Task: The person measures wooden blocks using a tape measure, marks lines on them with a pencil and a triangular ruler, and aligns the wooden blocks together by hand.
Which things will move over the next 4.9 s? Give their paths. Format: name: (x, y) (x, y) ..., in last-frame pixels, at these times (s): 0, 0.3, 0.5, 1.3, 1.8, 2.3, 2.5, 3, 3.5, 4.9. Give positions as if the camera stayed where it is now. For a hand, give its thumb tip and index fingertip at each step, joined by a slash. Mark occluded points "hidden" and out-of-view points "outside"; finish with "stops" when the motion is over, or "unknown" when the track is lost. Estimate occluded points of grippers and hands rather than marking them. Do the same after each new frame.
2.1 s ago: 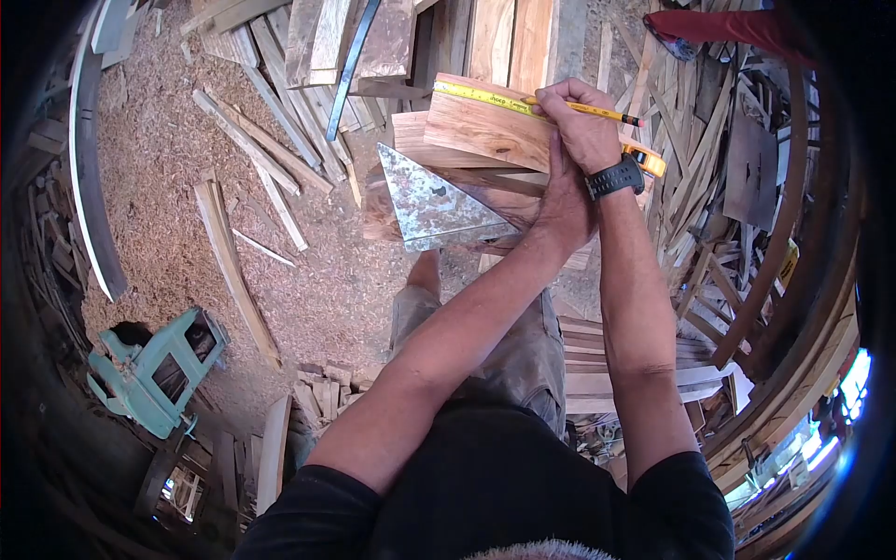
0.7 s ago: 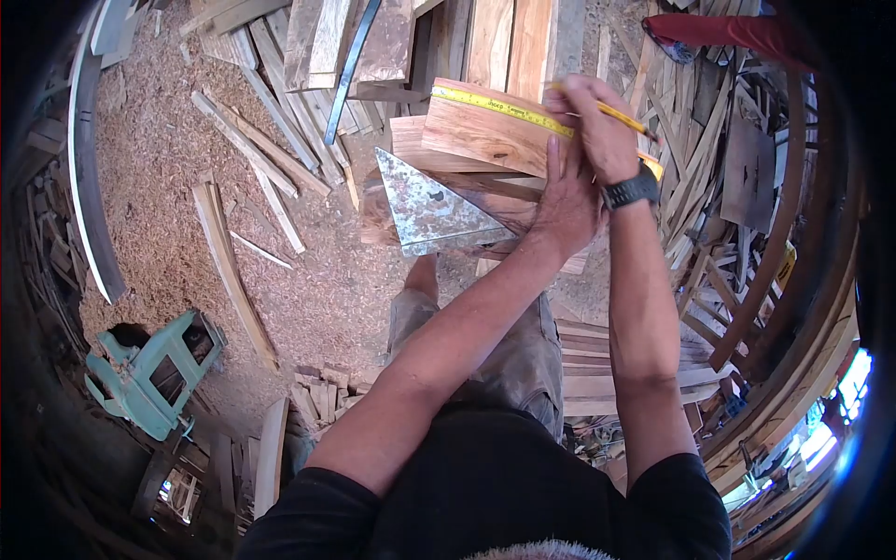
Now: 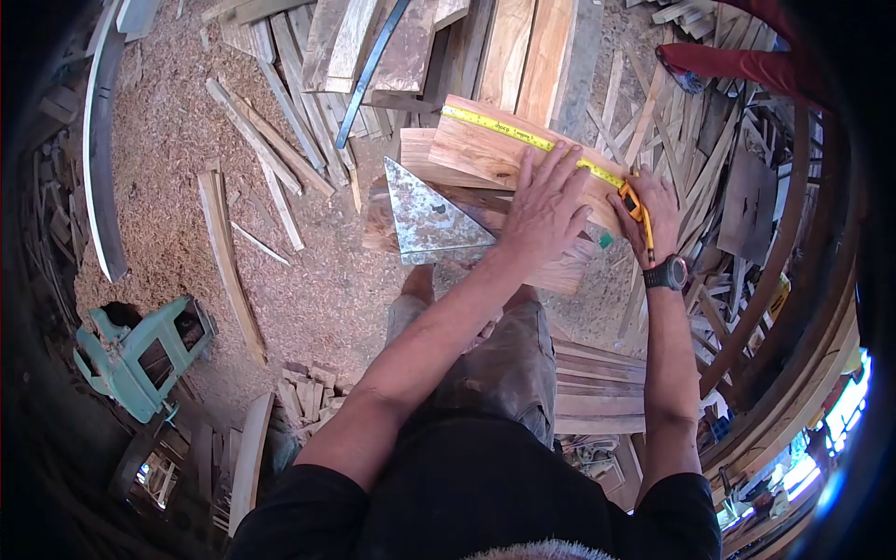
yellow tape measure: (631, 200) (631, 187) (626, 133) (495, 65) (502, 66) stops
yellow pencil: (645, 224) (655, 212) (662, 145) (506, 73) (530, 58) (562, 240) (486, 270) (477, 290) (600, 267) (641, 167)
metal triangular ruler: (424, 221) (424, 221) (424, 221) (424, 221) (424, 221) (424, 221) (420, 222) (427, 235) (513, 275) (543, 161)
left hand: (588, 210)/(587, 167) (574, 182)/(571, 146) (530, 161)/(534, 135) (345, 128)/(343, 126) (358, 129)/(364, 131) (350, 173)/(340, 164) (385, 188)/(372, 173) (390, 153)/(385, 143) (422, 153)/(424, 139) (589, 196)/(595, 170)
right hand: (615, 192)/(631, 171) (610, 176)/(625, 154) (598, 129)/(612, 109) (496, 76)/(493, 50) (503, 45)/(509, 40) (534, 211)/(528, 186) (474, 274)/(460, 250) (474, 281)/(452, 262) (572, 246)/(562, 228) (600, 147)/(594, 130)

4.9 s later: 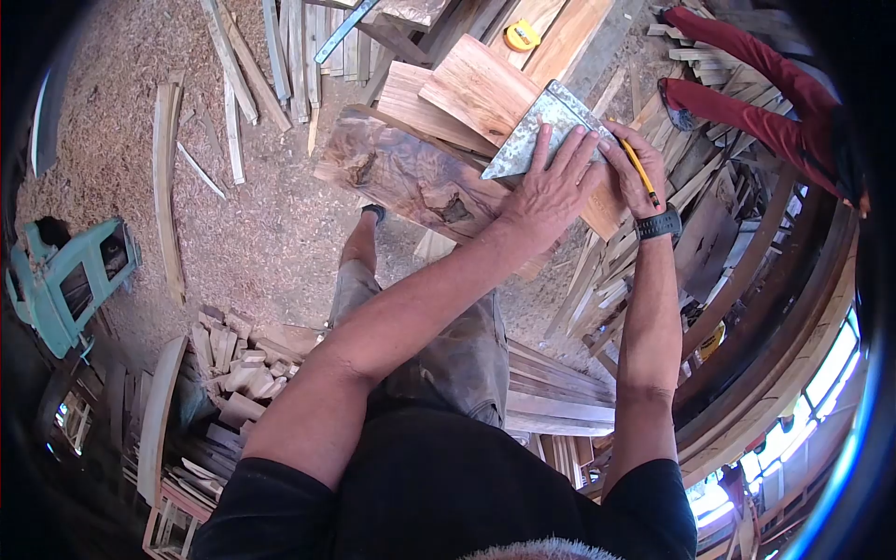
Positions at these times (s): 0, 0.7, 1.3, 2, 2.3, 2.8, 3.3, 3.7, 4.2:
yellow pencil: (638, 171) (636, 169) (636, 169) (635, 166) (638, 163) (631, 134) (517, 101) (524, 85) (550, 77)
metal triangular ruler: (543, 133) (539, 131) (539, 131) (539, 132) (537, 131) (530, 129) (506, 158) (511, 153) (515, 148)
left hand: (579, 183)/(592, 159) (579, 184)/(604, 141) (577, 177)/(602, 135) (574, 172)/(602, 126) (573, 181)/(608, 126) (574, 174)/(598, 126) (580, 190)/(588, 150) (573, 175)/(591, 135) (574, 175)/(596, 133)
right hand: (603, 139)/(600, 121) (604, 139)/(600, 118) (602, 139)/(599, 119) (602, 140)/(598, 117) (601, 140)/(598, 115) (612, 94)/(585, 96) (482, 115)/(502, 130) (492, 97)/(516, 111) (507, 80)/(526, 98)

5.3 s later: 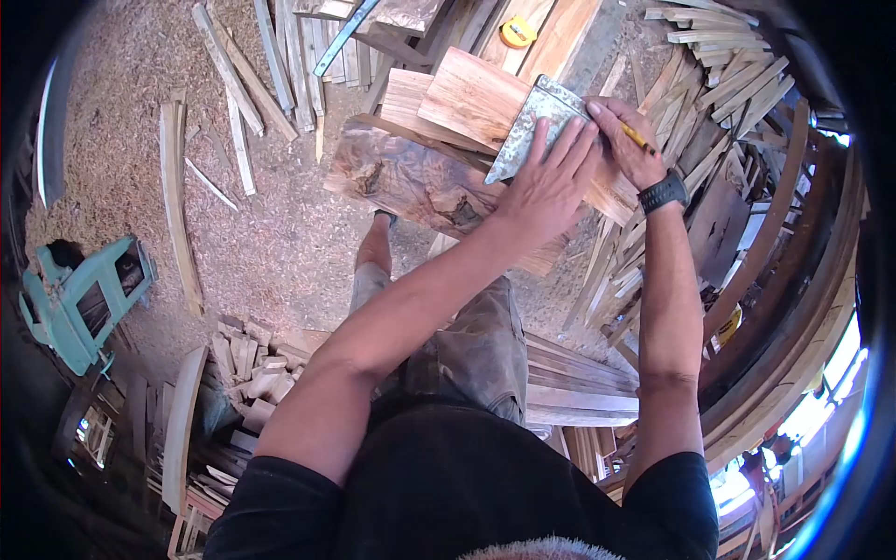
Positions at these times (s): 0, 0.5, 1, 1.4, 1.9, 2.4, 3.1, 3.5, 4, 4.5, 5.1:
yellow pencil: (636, 137) (710, 209) (676, 236) (668, 238) (654, 256) (655, 258) (661, 251) (662, 259) (662, 268) (661, 278) (675, 277)
metal triangular ruler: (539, 126) (700, 149) (681, 182) (669, 172) (660, 196) (652, 194) (648, 183) (646, 202) (628, 227) (683, 216) (707, 224)
light curved wooden block: (529, 123) (529, 123) (538, 131) (535, 132) (552, 136) (551, 135) (546, 135) (544, 134) (550, 136) (567, 140) (567, 146)
left hand: (578, 199)/(593, 139) (442, 153)/(421, 113) (425, 81)/(407, 88) (435, 70)/(420, 94) (472, 47)/(452, 71) (464, 52)/(459, 67) (440, 138)/(417, 103) (427, 64)/(416, 54) (489, 25)/(482, 46) (499, 47)/(492, 37) (437, 94)/(471, 35)
right hand: (594, 101)/(586, 101) (703, 159)/(682, 164) (684, 194)/(651, 178) (674, 193)/(656, 172) (662, 213)/(640, 193) (661, 214)/(640, 198) (655, 207)/(645, 197) (646, 220)/(631, 211) (639, 201)/(612, 190) (678, 226)/(659, 218) (692, 239)/(676, 224)

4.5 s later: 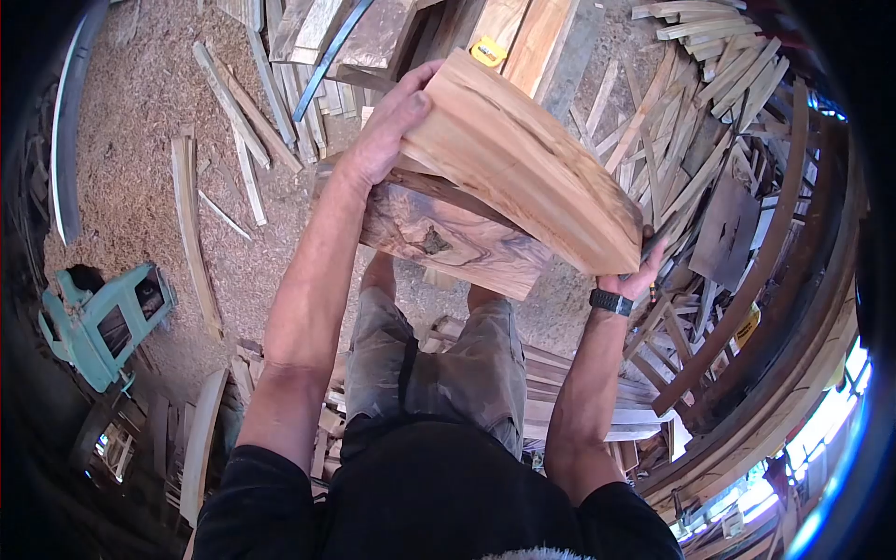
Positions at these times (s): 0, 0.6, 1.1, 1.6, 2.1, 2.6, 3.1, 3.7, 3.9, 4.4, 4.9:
yellow pencil: (652, 291) (665, 290) (676, 288) (661, 284) (653, 284) (657, 254) (660, 228) (670, 244) (667, 252) (655, 254) (662, 242)
metal triangular ruler: (672, 224) (697, 230) (696, 228) (672, 222) (668, 225) (645, 191) (633, 158) (657, 160) (664, 169) (661, 172) (647, 156)
light curved wooden block: (529, 161) (520, 168) (520, 186) (512, 176) (497, 175) (511, 154) (523, 143) (518, 169) (514, 173) (507, 164) (505, 165)
left hand: (430, 83)/(444, 67) (355, 149)/(414, 71) (412, 136)/(427, 85) (419, 120)/(437, 77) (403, 123)/(419, 62) (448, 63)/(454, 45) (471, 156)/(423, 41) (429, 186)/(413, 86) (423, 182)/(420, 91) (414, 166)/(423, 78) (416, 161)/(424, 69)
right hand: (667, 234)/(646, 228) (682, 247)/(663, 233) (696, 237)/(675, 224) (674, 226)/(654, 218) (671, 232)/(651, 222) (649, 194)/(634, 189) (639, 179)/(624, 171) (657, 190)/(641, 183) (659, 196)/(646, 185) (653, 199)/(640, 187) (650, 191)/(636, 185)

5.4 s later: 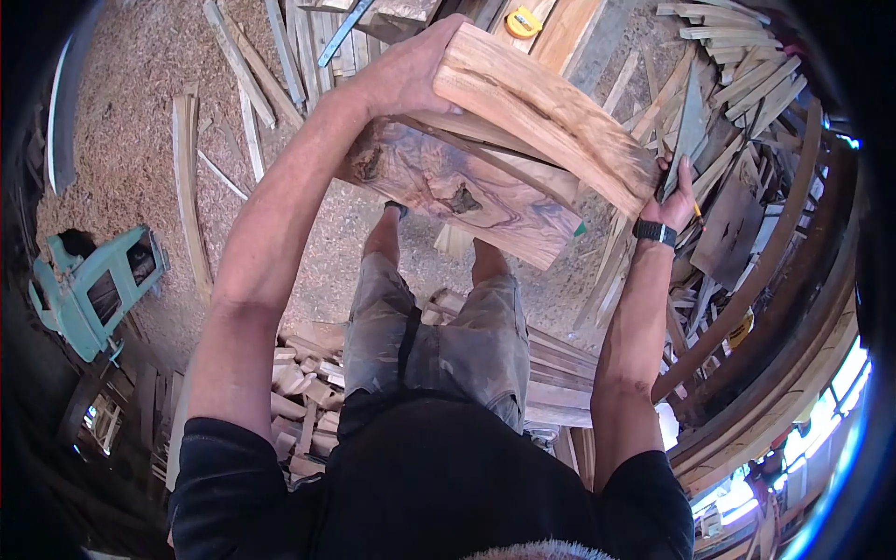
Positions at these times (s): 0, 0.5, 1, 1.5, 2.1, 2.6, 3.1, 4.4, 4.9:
yellow pencil: (696, 210) (709, 182) (666, 119) (653, 102) (647, 120) (685, 208) (709, 280) (510, 355) (511, 329)
metal triangular ruler: (687, 129) (668, 103) (595, 113) (581, 106) (568, 104) (686, 146) (724, 186) (521, 288) (487, 226)
light curved wooden block: (549, 112) (547, 114) (527, 111) (534, 108) (526, 106) (551, 113) (537, 154) (490, 181) (490, 181)
left hand: (462, 103)/(476, 18) (458, 106)/(468, 35) (442, 100)/(464, 30) (443, 100)/(466, 28) (441, 106)/(461, 33) (450, 118)/(466, 43) (410, 182)/(418, 36) (441, 337)/(465, 301) (466, 292)/(489, 270)
right hand: (686, 156)/(679, 151) (681, 141)/(675, 127) (621, 108)/(617, 85) (608, 95)/(605, 74) (610, 94)/(612, 74) (683, 168)/(664, 149) (710, 232)/(684, 201) (528, 325)/(532, 327) (496, 300)/(506, 290)

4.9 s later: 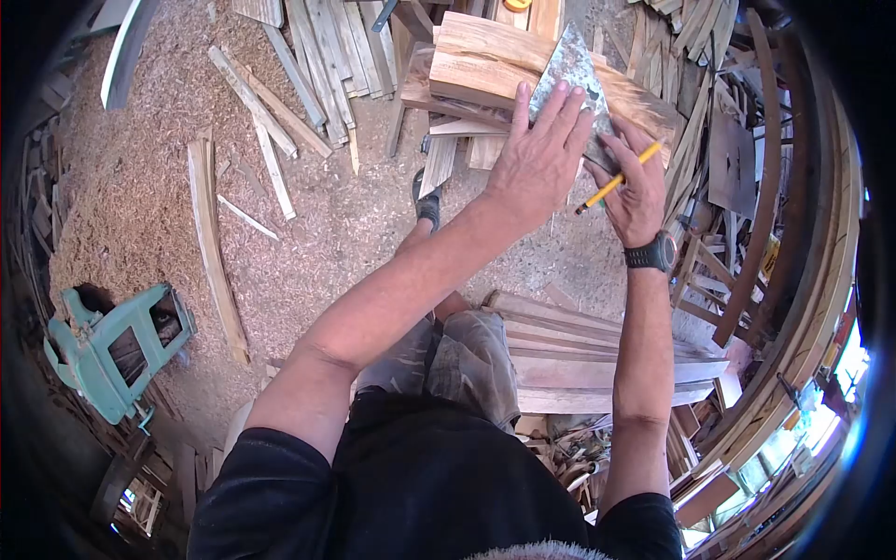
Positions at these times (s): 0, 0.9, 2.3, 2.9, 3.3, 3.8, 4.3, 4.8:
yellow pencil: (619, 178) (636, 165) (640, 145) (595, 112) stops
metal triangular ruler: (571, 81) (556, 70) hidden hidden outside hidden hidden hidden
left hand: (569, 155)/(587, 112) (596, 132)/(622, 89) outside (475, 8)/outside outside outside stops
right hand: (594, 162)/(604, 132) (610, 155)/(618, 134) (641, 113)/(610, 92) (550, 88)/(546, 94) stops

